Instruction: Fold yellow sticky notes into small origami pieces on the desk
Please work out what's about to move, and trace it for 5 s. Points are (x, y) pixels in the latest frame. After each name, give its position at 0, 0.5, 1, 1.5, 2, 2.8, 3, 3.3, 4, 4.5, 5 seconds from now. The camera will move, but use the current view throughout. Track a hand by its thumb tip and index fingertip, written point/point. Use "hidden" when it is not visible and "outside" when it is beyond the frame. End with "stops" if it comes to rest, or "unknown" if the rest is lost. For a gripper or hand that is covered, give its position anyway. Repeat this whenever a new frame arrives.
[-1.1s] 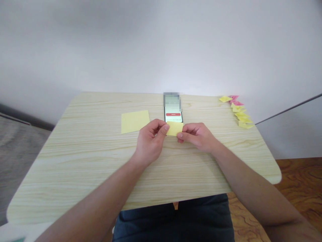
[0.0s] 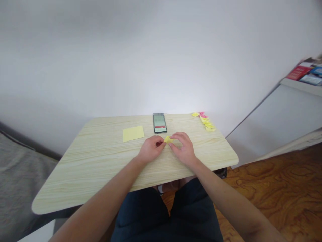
folded yellow sticky note: (168, 140) (169, 146) (167, 150) (165, 154) stops
left hand: (165, 143)/(164, 145) (166, 151)/(164, 154) (162, 153)/(164, 150) (162, 158)/(165, 157) (162, 163)/(166, 163) (160, 167)/(165, 164) (160, 169)/(165, 164) (160, 168)/(167, 162) stops
right hand: (172, 143)/(171, 138) (172, 149)/(169, 143) (172, 154)/(169, 153) (171, 162)/(167, 162) (171, 161)/(169, 160) (170, 158)/(170, 157) stops

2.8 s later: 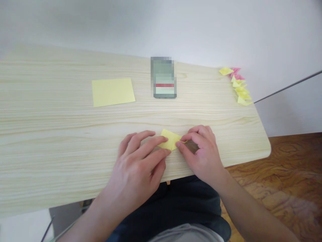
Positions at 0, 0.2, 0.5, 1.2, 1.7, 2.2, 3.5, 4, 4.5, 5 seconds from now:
left hand: (163, 158)/(172, 154) (164, 160)/(173, 155) (164, 160)/(176, 152) (165, 159)/(175, 152) (165, 161)/(175, 153) (164, 162)/(177, 155) (168, 169)/(180, 157) (164, 158)/(174, 151) (164, 155)/(171, 152) (167, 146)/(167, 141)
right hand: (180, 143)/(181, 142) (180, 143)/(182, 142) (180, 143)/(182, 142) (180, 143)/(183, 143) (179, 142)/(182, 142) (179, 142)/(183, 139) (183, 155)/(176, 146) (181, 147)/(178, 147) (184, 152)/(177, 153) (180, 150)/(179, 149)

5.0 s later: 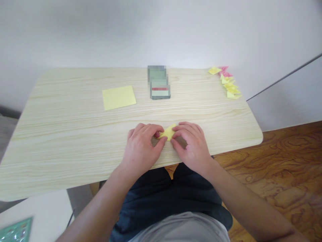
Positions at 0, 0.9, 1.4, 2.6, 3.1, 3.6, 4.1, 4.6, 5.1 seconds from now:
left hand: (164, 138)/(163, 133) (164, 138)/(165, 136) (162, 138)/(165, 137) (156, 150)/(165, 140) (156, 152)/(164, 141) (155, 152)/(164, 141) (158, 146)/(159, 133) (160, 139)/(163, 133) (160, 135)/(160, 129)
right hand: (175, 139)/(173, 139) (172, 140)/(169, 135) (173, 139)/(167, 135) (172, 140)/(166, 135) (171, 138)/(167, 135) (176, 138)/(169, 129) (175, 141)/(166, 135) (175, 136)/(175, 122) (173, 132)/(168, 117)

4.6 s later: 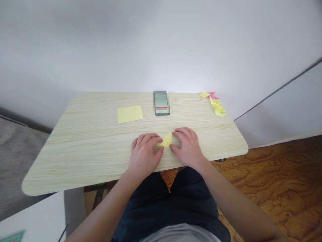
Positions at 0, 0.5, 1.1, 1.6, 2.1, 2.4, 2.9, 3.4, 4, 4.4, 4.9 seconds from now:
folded yellow sticky note: (166, 141) (164, 138) (161, 121) (161, 120) (160, 118) (158, 116) (158, 115) (157, 114) (159, 116) stops
left hand: (161, 146)/(163, 142) (161, 143)/(161, 138) (163, 121)/(160, 121) (160, 125)/(159, 121) (159, 120)/(158, 119) (157, 118)/(155, 118) (157, 117)/(154, 117) (156, 116)/(153, 116) (159, 118)/(156, 118) (157, 117)/(156, 116) (159, 119)/(158, 118)
right hand: (173, 145)/(173, 133) (171, 141)/(167, 129) (162, 118)/(164, 121) (161, 116)/(167, 120) (161, 119)/(160, 113) (162, 119)/(162, 117) (161, 118)/(162, 118) (162, 117)/(163, 115) (161, 118)/(163, 117) stops

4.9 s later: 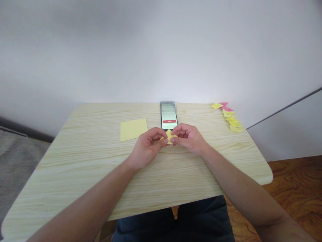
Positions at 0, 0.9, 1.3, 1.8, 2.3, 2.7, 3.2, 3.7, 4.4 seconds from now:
folded yellow sticky note: (169, 136) (169, 134) (169, 135) (170, 139) (170, 140) (170, 142) (171, 143) (169, 140) (170, 140)
left hand: (170, 141)/(167, 139) (164, 136)/(162, 134) (168, 144)/(167, 135) (166, 139)/(165, 139) (169, 139)/(166, 140) (168, 140)/(167, 137) (168, 140)/(167, 138) (163, 137)/(164, 137) (169, 141)/(166, 135)
right hand: (171, 142)/(173, 135) (177, 134)/(176, 131) (177, 135)/(176, 131) (177, 128)/(175, 134) (172, 140)/(174, 137) stops

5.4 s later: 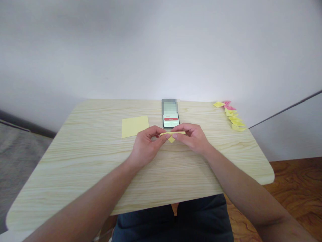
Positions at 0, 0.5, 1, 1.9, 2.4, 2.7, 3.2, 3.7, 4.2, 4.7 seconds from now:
left hand: (171, 136)/(167, 136) (171, 137)/(169, 137) (169, 136)/(168, 137) (165, 130)/(163, 132) (164, 130)/(163, 134) (168, 134)/(168, 136) (166, 132)/(164, 134) (167, 134)/(165, 138) (168, 136)/(164, 141) (166, 137)/(163, 141)

